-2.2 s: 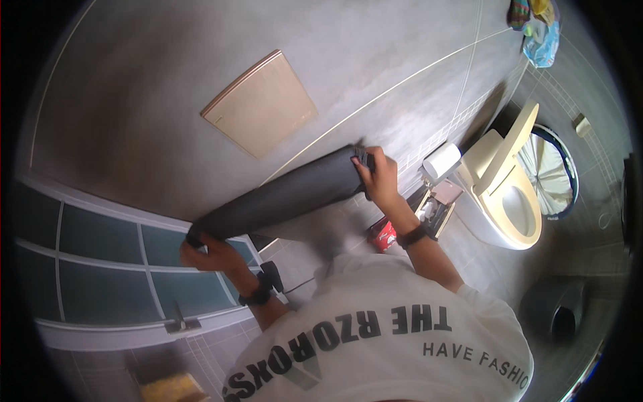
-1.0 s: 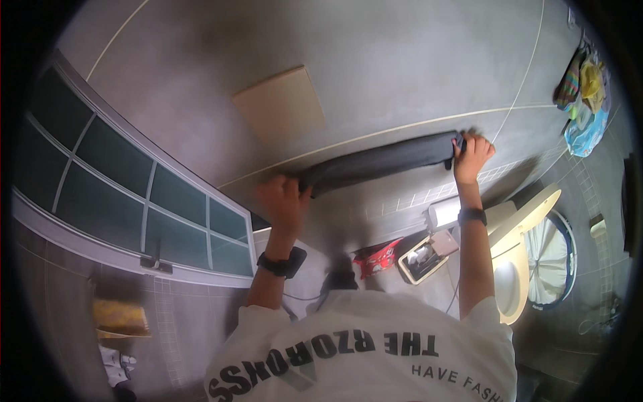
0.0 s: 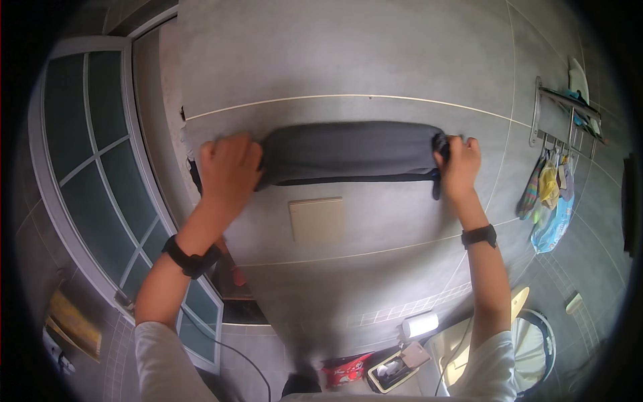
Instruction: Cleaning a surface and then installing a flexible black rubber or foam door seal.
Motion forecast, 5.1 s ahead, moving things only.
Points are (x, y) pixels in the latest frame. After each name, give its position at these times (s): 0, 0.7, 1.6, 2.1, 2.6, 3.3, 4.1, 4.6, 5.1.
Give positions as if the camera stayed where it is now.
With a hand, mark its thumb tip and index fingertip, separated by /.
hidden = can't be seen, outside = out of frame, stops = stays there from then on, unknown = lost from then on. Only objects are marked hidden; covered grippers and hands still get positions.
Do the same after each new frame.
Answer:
folded dark gray cloth: (349, 153) (373, 44) (409, 248) (420, 205) (377, 283) (331, 320) (331, 306) stops
left hand: (254, 169)/(254, 151) (276, 22)/(282, 3) (397, 215)/(402, 219) (414, 153)/(429, 150) (353, 284)/(362, 282) (289, 332)/(283, 328) (280, 301)/(273, 311) (288, 299)/(299, 308) (295, 299)/(295, 299)
right hand: (436, 152)/(447, 145) (464, 63)/(470, 57) (426, 275)/(436, 275) (437, 248)/(446, 251) (399, 290)/(401, 297) (373, 301)/(379, 301) (371, 301)/(364, 315) (353, 306)/(348, 314) (362, 306)/(353, 310)

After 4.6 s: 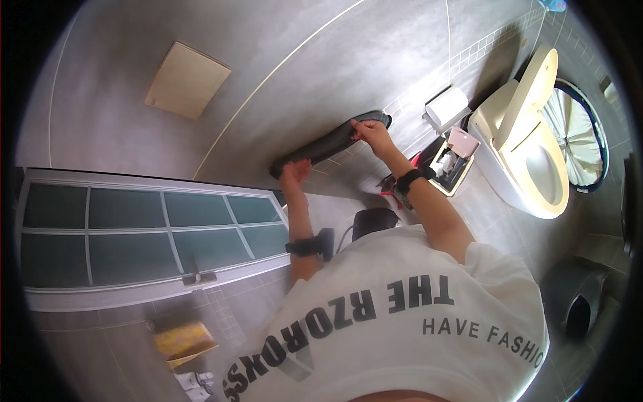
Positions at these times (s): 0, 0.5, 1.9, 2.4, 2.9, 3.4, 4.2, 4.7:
folded dark gray cloth: (330, 145) (327, 141) (361, 140) (378, 137) (375, 129) (394, 101) (353, 19) (367, 40)
left hand: (281, 160)/(301, 159) (286, 155)/(290, 154) (328, 159)/(330, 156) (347, 159)/(359, 161) (343, 152)/(347, 148) (357, 123)/(366, 118) (289, 50)/(308, 50) (317, 84)/(325, 80)
right hand: (352, 121)/(355, 133) (363, 116)/(357, 126) (385, 110)/(384, 114) (408, 112)/(404, 117) (401, 100)/(399, 116) (424, 72)/(421, 81) outside (402, 0)/(403, 19)

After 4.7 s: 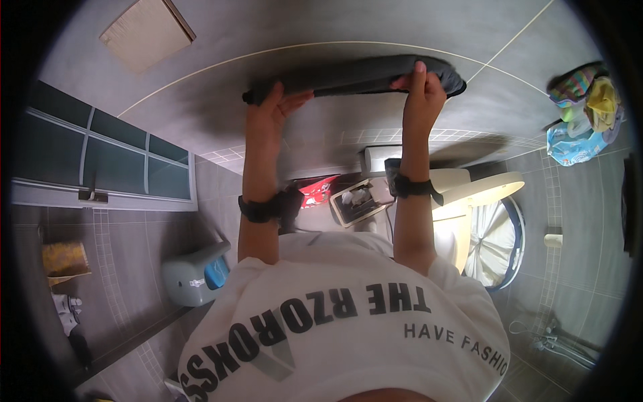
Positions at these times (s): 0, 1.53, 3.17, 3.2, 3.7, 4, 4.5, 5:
folded dark gray cloth: (354, 75) (365, 127) (340, 99) (339, 100) (304, 69) (308, 68) (308, 80) (315, 104)
left hand: (276, 86)/(287, 85) (287, 346)/(286, 309) (284, 120)/(300, 123) (285, 121)/(301, 124) (224, 66)/(239, 72) (226, 71)/(242, 75) (232, 86)/(248, 85) (251, 107)/(256, 104)
right hand: (420, 65)/(405, 79) (399, 108)/(386, 118) (374, 102)/(360, 103) (373, 102)/(359, 103) (391, 53)/(374, 74) (385, 47)/(372, 65) (379, 63)/(368, 79) (368, 91)/(358, 108)

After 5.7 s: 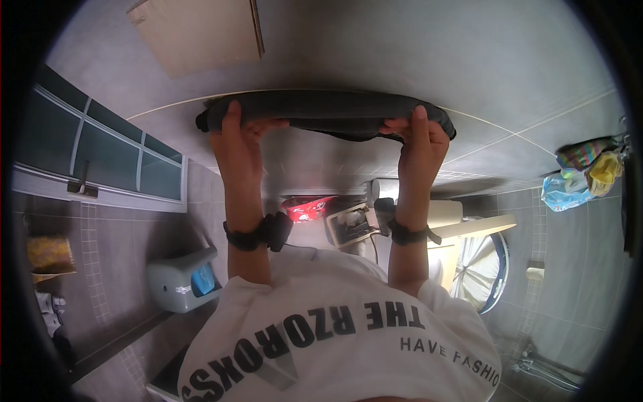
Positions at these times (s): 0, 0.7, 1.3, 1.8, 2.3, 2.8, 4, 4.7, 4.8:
folded dark gray cloth: (328, 109) (328, 122) (305, 141) (338, 166) (330, 111) (333, 104) (329, 165) (460, 117) (464, 112)
left hand: (229, 105)/(247, 95) (242, 118)/(245, 108) (276, 149)/(284, 126) (278, 190)/(339, 168) (285, 97)/(333, 132) (295, 91)/(334, 119) (314, 162)/(328, 177) (446, 114)/(449, 140) (445, 105)/(458, 134)
right hand: (422, 108)/(399, 122) (404, 120)/(385, 134) (387, 151)/(342, 152) (335, 192)/(335, 183) (378, 111)/(345, 129) (370, 98)/(344, 116) (335, 165)/(337, 166) (483, 123)/(463, 132) (488, 117)/(467, 125)

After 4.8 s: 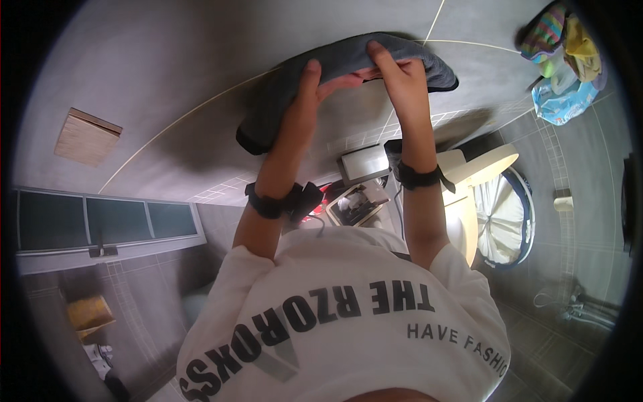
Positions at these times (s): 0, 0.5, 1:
folded dark gray cloth: (343, 56) (345, 106) (342, 131)
left hand: (310, 64)/(356, 82) (323, 105)/(344, 105) (331, 128)/(345, 131)
right hand: (370, 45)/(361, 67) (365, 95)/(361, 91) (350, 125)/(350, 121)

